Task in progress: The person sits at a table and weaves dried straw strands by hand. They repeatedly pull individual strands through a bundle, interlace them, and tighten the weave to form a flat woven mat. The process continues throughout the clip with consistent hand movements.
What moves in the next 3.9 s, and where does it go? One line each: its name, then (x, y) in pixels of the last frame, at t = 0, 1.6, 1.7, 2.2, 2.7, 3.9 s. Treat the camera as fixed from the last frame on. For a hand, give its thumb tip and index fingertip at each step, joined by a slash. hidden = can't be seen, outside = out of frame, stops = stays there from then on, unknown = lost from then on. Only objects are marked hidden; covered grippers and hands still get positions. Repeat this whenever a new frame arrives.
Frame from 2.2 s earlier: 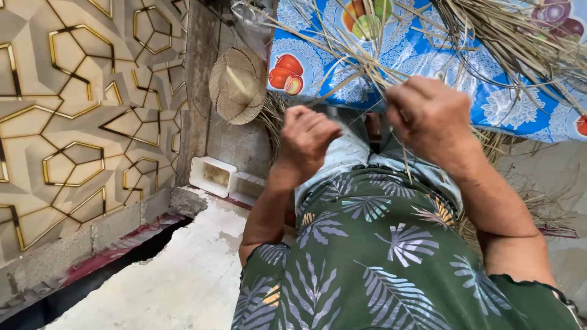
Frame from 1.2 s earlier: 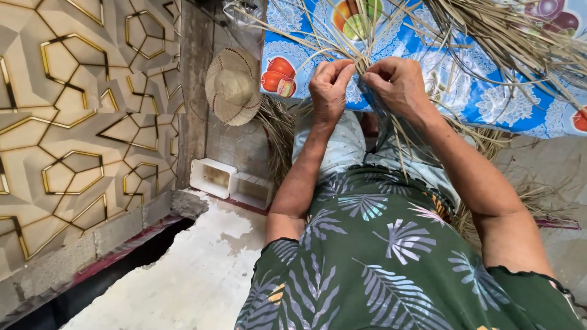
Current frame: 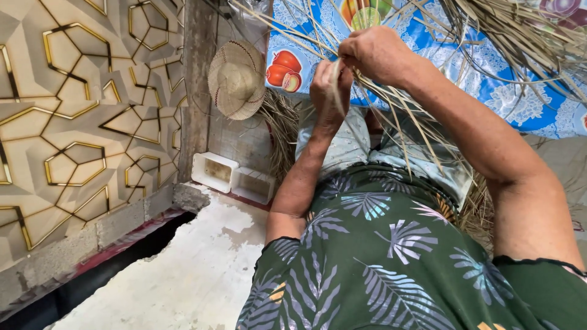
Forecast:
partly woven straw bundle: (347, 64) (355, 74) (356, 72) (356, 73) (359, 72) (369, 64)

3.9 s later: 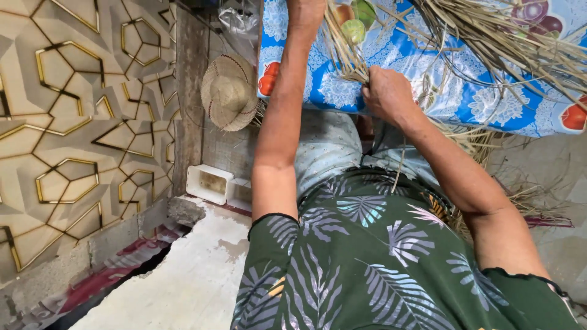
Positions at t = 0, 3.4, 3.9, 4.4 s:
single dried straw strand: hidden (395, 44) (404, 29) outside

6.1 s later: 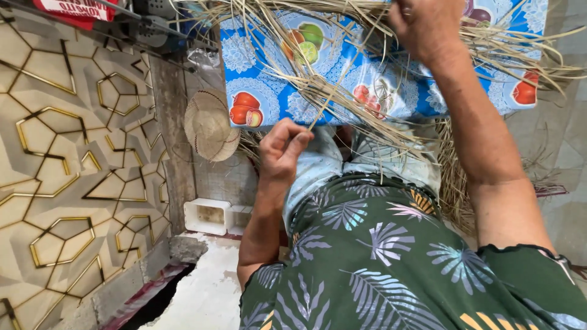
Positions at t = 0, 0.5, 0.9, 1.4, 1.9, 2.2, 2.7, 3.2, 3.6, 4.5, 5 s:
single dried straw strand: (347, 73) (321, 84) (309, 106) (320, 101) (308, 123) (328, 128) (334, 104) (320, 146) (265, 175) (304, 97) hidden
left hand: (307, 131)/(310, 136) (215, 177)/(221, 181) (291, 136)/(289, 131) (316, 153)/(318, 149) (307, 144)/(307, 143) (313, 146)/(313, 146) (265, 158)/(267, 158) (312, 153)/(323, 144) (311, 137)/(316, 131) (266, 131)/(269, 136) (293, 94)/(298, 92)
right hand: (396, 2)/(402, 10) (416, 2)/(418, 0) (332, 106)/(331, 106) (329, 101)/(328, 98) (317, 122)/(318, 123) (325, 121)/(328, 122) (414, 46)/(409, 51) (325, 160)/(326, 159) (324, 139)/(322, 137) unknown

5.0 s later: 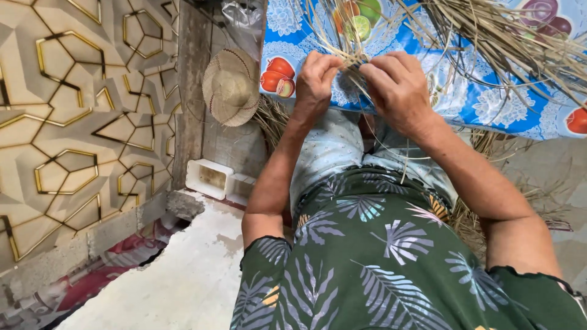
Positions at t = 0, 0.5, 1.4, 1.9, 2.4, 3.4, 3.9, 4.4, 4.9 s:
left hand: (337, 67)/(342, 66) (346, 64)/(343, 59) (343, 55)/(338, 63) (341, 53)/(335, 60) (337, 54)/(339, 54) (336, 56)/(335, 60) (336, 55)/(337, 56) (340, 59)/(337, 65) (337, 59)/(336, 62)
right hand: (363, 69)/(365, 65) (370, 74)/(369, 63) (343, 50)/(341, 42) (342, 42)/(346, 50) (343, 69)/(342, 69) (348, 71)/(346, 77) (344, 52)/(340, 60) (335, 44)/(330, 36) (348, 45)/(345, 53)

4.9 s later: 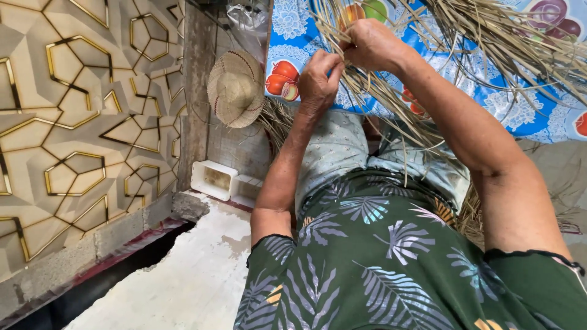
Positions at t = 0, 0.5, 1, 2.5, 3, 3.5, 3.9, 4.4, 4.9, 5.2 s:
right hand: (353, 49)/(349, 57) (341, 62)/(354, 70) (350, 65)/(347, 63) (354, 70)/(352, 74) (353, 48)/(343, 53) (369, 79)/(353, 76) (361, 54)/(343, 54) (342, 44)/(342, 47) (347, 45)/(347, 50) (339, 55)/(349, 61)

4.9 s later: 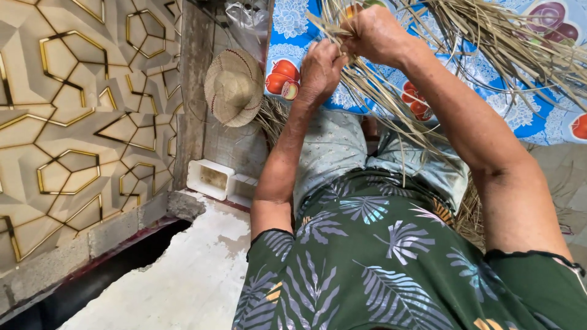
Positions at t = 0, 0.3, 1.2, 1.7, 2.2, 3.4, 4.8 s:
left hand: (345, 56)/(335, 63) (343, 56)/(335, 63) (347, 55)/(340, 60) (345, 53)/(344, 58) (345, 52)/(343, 62) (349, 52)/(350, 51) (350, 51)/(347, 59)
right hand: (349, 44)/(350, 48) (341, 53)/(352, 59) (353, 62)/(359, 67) (351, 56)/(363, 70) (363, 76)/(360, 81) (359, 43)/(356, 46) (363, 66)/(367, 73)

